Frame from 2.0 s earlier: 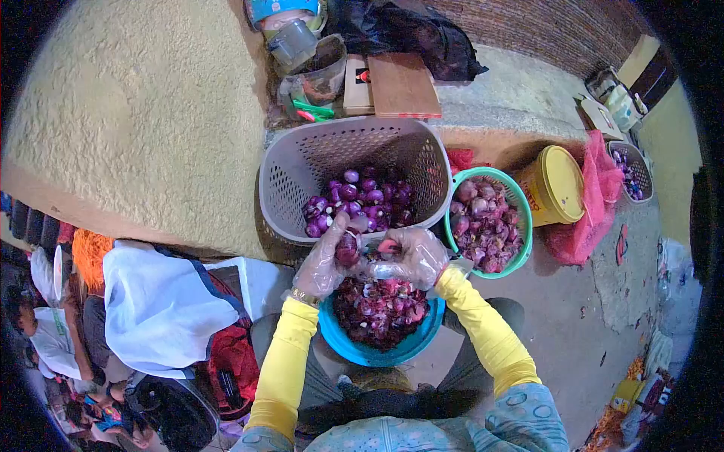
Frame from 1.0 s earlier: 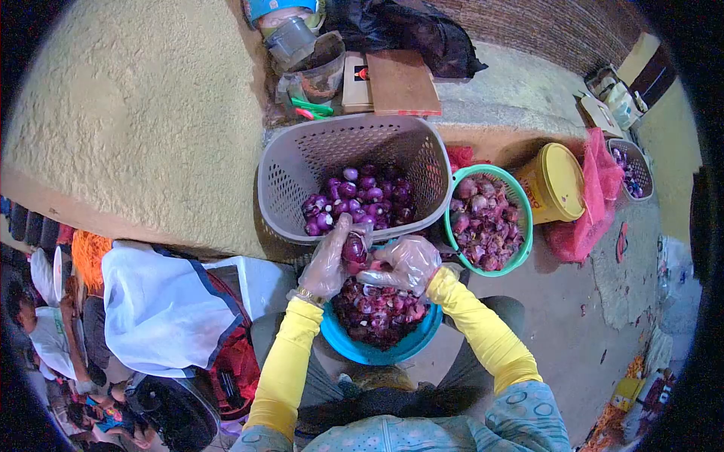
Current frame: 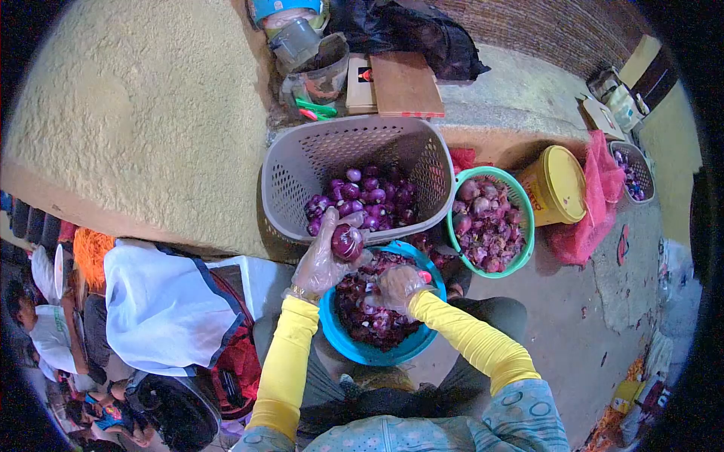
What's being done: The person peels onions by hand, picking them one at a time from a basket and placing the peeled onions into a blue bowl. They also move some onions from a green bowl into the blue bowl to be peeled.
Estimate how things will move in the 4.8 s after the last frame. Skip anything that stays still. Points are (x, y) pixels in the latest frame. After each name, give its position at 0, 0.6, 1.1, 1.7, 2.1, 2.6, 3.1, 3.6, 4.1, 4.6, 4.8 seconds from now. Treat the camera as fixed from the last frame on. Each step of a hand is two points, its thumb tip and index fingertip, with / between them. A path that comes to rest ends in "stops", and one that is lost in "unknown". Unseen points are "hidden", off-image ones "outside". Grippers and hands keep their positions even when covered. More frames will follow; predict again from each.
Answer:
small pink-handled knife: (422, 277) (420, 271) (384, 245) (380, 260) (420, 271) (378, 267) (381, 254) (381, 259) (401, 265) (419, 271) (419, 273)
left hand: (329, 212)/(355, 218) (342, 222)/(355, 216) (348, 226)/(360, 220) (346, 224)/(362, 221) (337, 217)/(354, 218) (332, 253)/(353, 218) (360, 239)/(355, 240) (352, 248)/(359, 224) (355, 252)/(353, 225) (337, 225)/(347, 218) (340, 223)/(353, 222)
right hand: (366, 300)/(392, 292) (365, 309)/(388, 291) (365, 263)/(381, 248) (364, 270)/(379, 262) (360, 302)/(384, 286) (361, 298)/(379, 275) (362, 273)/(376, 253) (363, 270)/(380, 264) (357, 293)/(373, 280) (356, 305)/(386, 292) (357, 298)/(390, 292)

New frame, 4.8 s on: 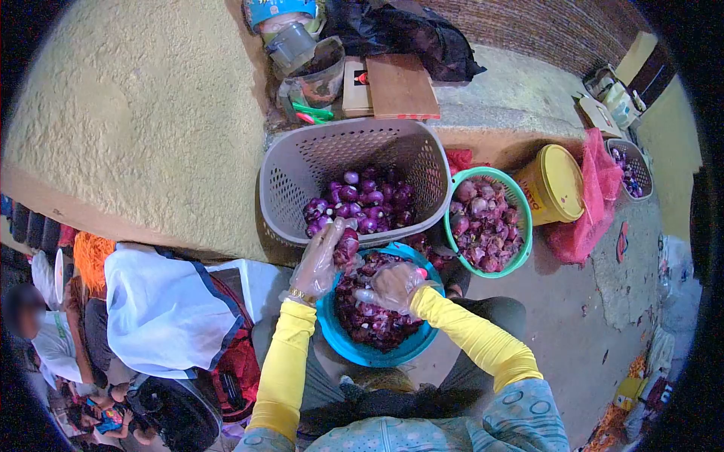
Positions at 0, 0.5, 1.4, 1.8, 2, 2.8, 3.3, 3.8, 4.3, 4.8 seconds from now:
large glossy red onion: (345, 246) (350, 249) (359, 259) (358, 260) (355, 253) (344, 242) (340, 236) (341, 234) (337, 236) (343, 237)
small pink-handled knife: (419, 273) (421, 264) (383, 259) (380, 271) (378, 281) (425, 270) (421, 282) (412, 271) (401, 258) (387, 242)
left hand: (339, 225)/(352, 224) (342, 224)/(357, 227) (342, 265)/(363, 236) (364, 258)/(364, 239) (345, 232)/(361, 233) (342, 229)/(347, 218) (325, 217)/(345, 216) (328, 217)/(345, 214) (318, 214)/(338, 212) (323, 219)/(343, 213)
right hand: (358, 299)/(391, 293) (367, 311)/(393, 290) (365, 279)/(386, 263) (364, 290)/(383, 276) (362, 299)/(377, 279) (365, 308)/(393, 290) (372, 307)/(385, 290) (379, 302)/(388, 291) (385, 309)/(394, 300) (369, 256)/(381, 252)

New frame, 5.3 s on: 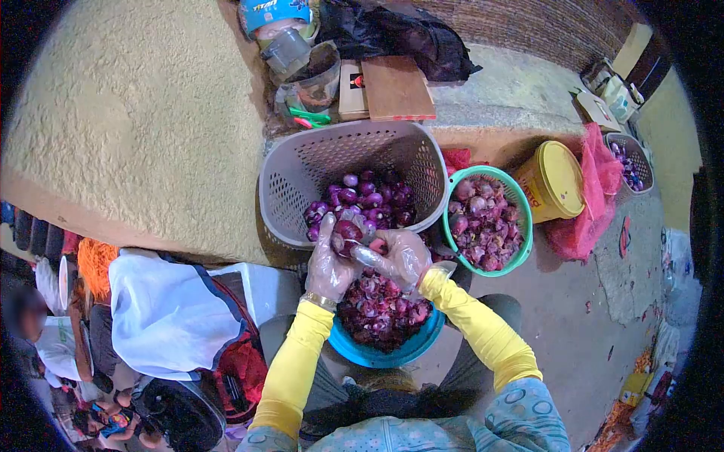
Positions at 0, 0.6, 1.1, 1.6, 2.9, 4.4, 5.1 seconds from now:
small pink-handled knife: (378, 244) (376, 247) (431, 267) (380, 251) (430, 263) (388, 263) (399, 270)
left hand: (328, 217)/(346, 210) (326, 214)/(345, 211) (313, 216)/(329, 209) (332, 221)/(347, 212) (327, 218)/(338, 212) (323, 218)/(335, 212) (321, 217)/(338, 214)
right hand: (357, 254)/(373, 256) (359, 253)/(371, 261) (368, 307)/(390, 291) (358, 271)/(377, 259) (367, 300)/(390, 284) (385, 265)/(390, 261) (402, 285)/(401, 278)

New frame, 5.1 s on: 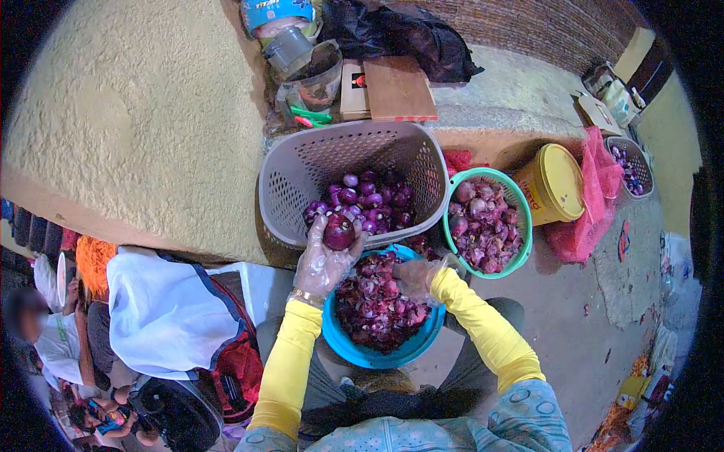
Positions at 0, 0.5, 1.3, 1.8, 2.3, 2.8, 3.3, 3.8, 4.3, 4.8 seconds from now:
small pink-handled knife: (398, 271) (397, 263) (395, 247) (363, 237) stops
left hand: (321, 218)/(338, 214) (325, 215)/(345, 208) (313, 216)/(320, 213) (324, 217)/(340, 203) (327, 218)/(342, 199) (329, 220)/(343, 199) (321, 220)/(336, 202) stops
right hand: (401, 287)/(401, 279) (404, 289)/(407, 282) (402, 246)/(406, 244) (373, 252)/(363, 231) (370, 247)/(366, 215) (370, 249)/(366, 211) (364, 250)/(360, 214) (362, 252)/(360, 216) (363, 256)/(359, 219) (365, 250)/(362, 215)

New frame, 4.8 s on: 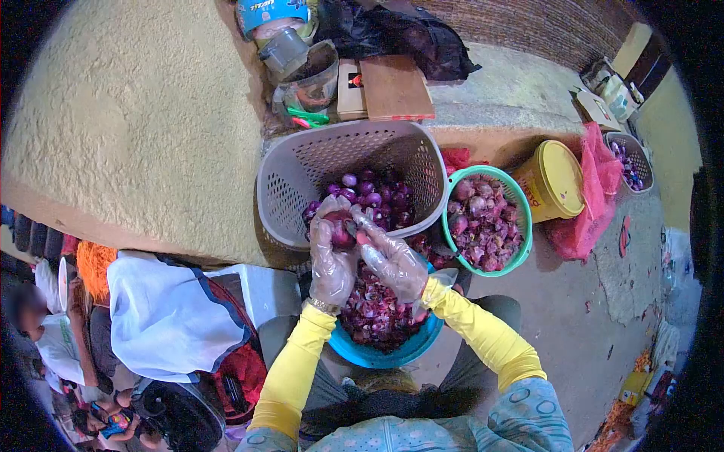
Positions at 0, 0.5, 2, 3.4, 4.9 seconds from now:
large glossy red onion: (340, 229) (341, 230) (341, 234) (316, 196) (316, 196)
left hand: (320, 223)/(338, 206) (318, 218)/(338, 204) (332, 222)/(342, 215) (292, 209)/(326, 207) (317, 221)/(327, 211)
right hand: (363, 250)/(360, 215) (369, 249)/(360, 216) (397, 301)/(409, 298) (399, 306)/(402, 306) (493, 214)/(498, 210)

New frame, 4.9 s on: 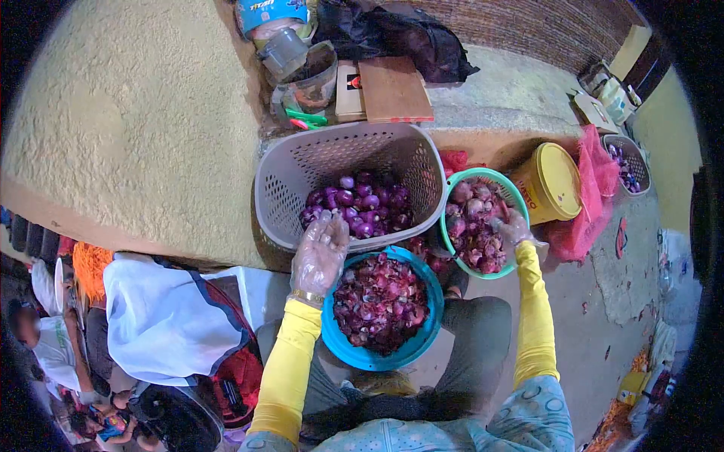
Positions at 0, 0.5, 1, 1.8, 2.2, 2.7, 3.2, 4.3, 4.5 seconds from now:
small pink-handled knife: hidden hidden hidden (499, 237) (414, 291) (428, 287) (422, 316) (412, 302) (411, 300)
unpeeled red onion: hidden hidden hidden (483, 230) (388, 293) (373, 275) (371, 275) (364, 273) (365, 272)
left hand: (315, 223)/(326, 214) (320, 223)/(330, 214) (325, 222)/(334, 217) (359, 232)/(372, 221) (396, 296)/(405, 282) (388, 293)/(373, 255) (385, 292)/(368, 257) (375, 291)/(361, 256) (378, 289)/(360, 256)
right hand: (492, 217)/(496, 212) (454, 234)/(466, 209) (449, 237)/(463, 211) (477, 249)/(485, 218) (385, 312)/(411, 257) (410, 289)/(415, 264) (425, 304)/(413, 292) (407, 312)/(410, 285) (409, 311)/(410, 285)

